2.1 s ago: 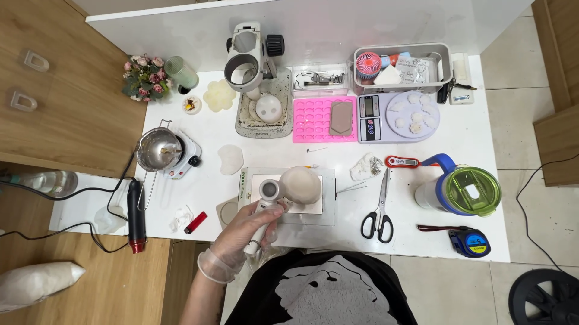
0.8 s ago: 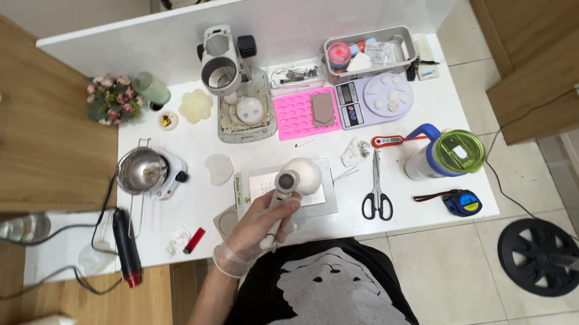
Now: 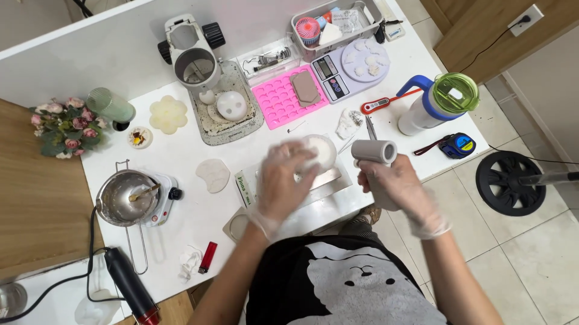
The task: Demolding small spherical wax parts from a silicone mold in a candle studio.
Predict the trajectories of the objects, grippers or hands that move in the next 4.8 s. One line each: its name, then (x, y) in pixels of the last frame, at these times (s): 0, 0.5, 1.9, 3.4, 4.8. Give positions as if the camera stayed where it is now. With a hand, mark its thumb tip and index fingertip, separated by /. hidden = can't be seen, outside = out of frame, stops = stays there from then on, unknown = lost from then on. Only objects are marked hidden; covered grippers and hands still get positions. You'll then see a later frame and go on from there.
gray and white handheld blower: (376, 162) (350, 156) (346, 146) (339, 157) (326, 159)
round silicone mold with white wax: (316, 153) (314, 157) (315, 159) (310, 154) (300, 154)
left hand: (321, 168)/(318, 157) (320, 175)/(319, 135) (312, 176)/(317, 131) (289, 155)/(291, 152) (291, 166)/(296, 140)
right hand: (362, 163)/(356, 158) (339, 168)/(343, 166) (330, 172)/(334, 146) (337, 162)/(329, 150) (335, 166)/(322, 155)

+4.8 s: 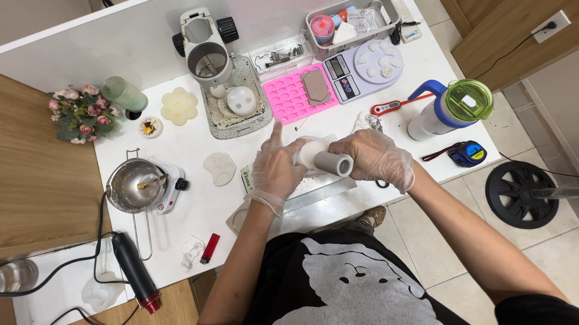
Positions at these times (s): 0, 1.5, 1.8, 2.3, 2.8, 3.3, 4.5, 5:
gray and white handheld blower: (337, 162) (350, 142) (348, 139) (344, 137) (346, 136) (359, 147) (356, 137) (355, 139)
round silicone mold with white wax: (310, 154) (320, 155) (322, 154) (325, 155) (328, 158) stops
left hand: (300, 167)/(308, 141) (308, 170)/(308, 140) (308, 171)/(319, 136) (310, 171)/(322, 137) (320, 176)/(325, 150) (321, 181)/(337, 139) (314, 185)/(334, 137) (315, 186)/(336, 138)
right hand: (345, 170)/(332, 158) (341, 156)/(342, 140) (338, 151)/(343, 135) (341, 152)/(336, 135) (339, 152)/(335, 136) (369, 161)/(352, 149) (367, 153)/(350, 141) (369, 155)/(355, 145)

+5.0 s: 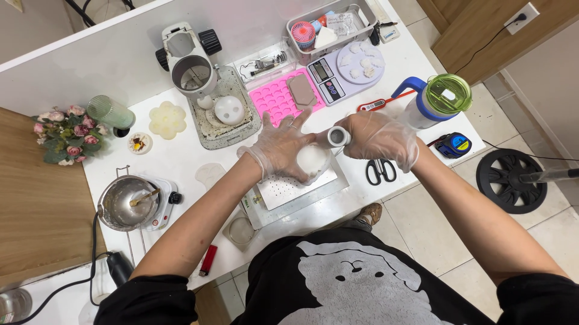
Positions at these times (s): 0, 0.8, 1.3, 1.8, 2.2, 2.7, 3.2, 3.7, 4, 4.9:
gray and white handheld blower: (337, 137) (332, 148) (335, 154) (342, 153) (336, 132) (329, 129) stops
left hand: (302, 186)/(320, 137) (299, 186)/(319, 142) (298, 185)/(318, 146) (299, 180)/(308, 143) (302, 181)/(310, 142) (302, 182)/(310, 139) (304, 181)/(310, 139) (302, 182)/(311, 139) (304, 182)/(310, 139) (305, 178)/(301, 140)
right hand: (351, 151)/(338, 143) (351, 147)/(324, 148) (358, 151)/(336, 158) (365, 154)/(334, 158) (342, 155)/(334, 147) (337, 150)/(337, 147) stops

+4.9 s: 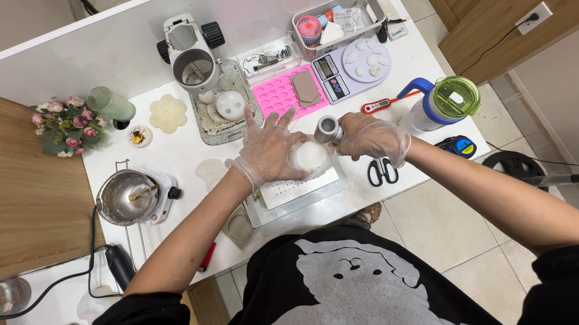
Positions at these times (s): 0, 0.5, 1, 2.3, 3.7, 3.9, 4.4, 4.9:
gray and white handheld blower: (328, 129) (328, 125) (312, 130) (319, 132) (335, 129) (338, 135) (357, 146) (347, 130)
left hand: (304, 180)/(302, 140) (305, 181)/(306, 141) (308, 180)/(303, 140) (304, 176)/(297, 145) (308, 181)/(302, 144) (308, 169)/(303, 143) (332, 159)/(318, 132) (321, 162)/(286, 158)
right hand: (336, 152)/(338, 147) (332, 148)/(331, 144) (322, 149)/(320, 139) (329, 151)/(319, 141) (353, 152)/(337, 146) (346, 161)/(330, 145) (357, 167)/(348, 157) (341, 158)/(338, 140)

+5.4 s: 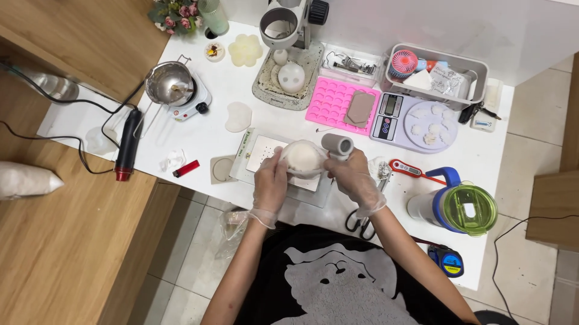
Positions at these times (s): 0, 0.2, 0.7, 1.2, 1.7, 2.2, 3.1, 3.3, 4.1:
gray and white handheld blower: (338, 147) (333, 145) (336, 140) (339, 146) (320, 147) (323, 152) (322, 154) (319, 151) (313, 142)
left hand: (283, 161)/(280, 148) (280, 160)/(276, 150) (294, 169)/(282, 147) (319, 183)/(308, 156) (310, 177)/(307, 173) (314, 182)/(311, 171) (306, 166)/(295, 162) (303, 160)/(286, 147) (287, 149)/(286, 143)
right hand: (324, 163)/(327, 158) (326, 161)/(327, 151) (329, 154)/(329, 142) (333, 160)/(332, 147) (333, 164)/(327, 155) (338, 168)/(328, 159) (338, 170)/(327, 159) (333, 169)/(322, 157) (328, 156)/(322, 145)

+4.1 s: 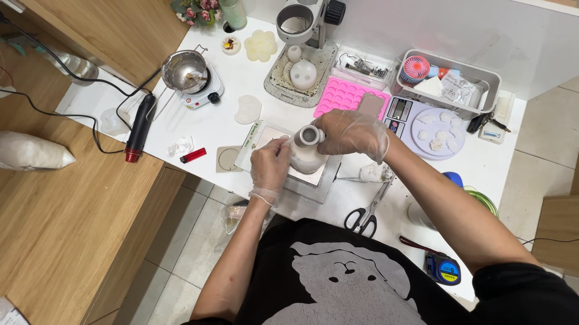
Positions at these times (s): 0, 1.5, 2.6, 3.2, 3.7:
gray and white handheld blower: (309, 137) (298, 134) (313, 149) (317, 147) (314, 141)
round silicone mold with white wax: (305, 155) (294, 154) (290, 164) (290, 160) (288, 155)
left hand: (285, 144)/(285, 139) (288, 129)/(289, 130) (291, 172)/(300, 149) (294, 170)/(303, 142) (292, 148)/(292, 130)
right hand: (323, 152)/(319, 141) (296, 146)/(302, 139) (313, 164)/(308, 148) (316, 165)/(307, 152) (312, 161)/(304, 144)

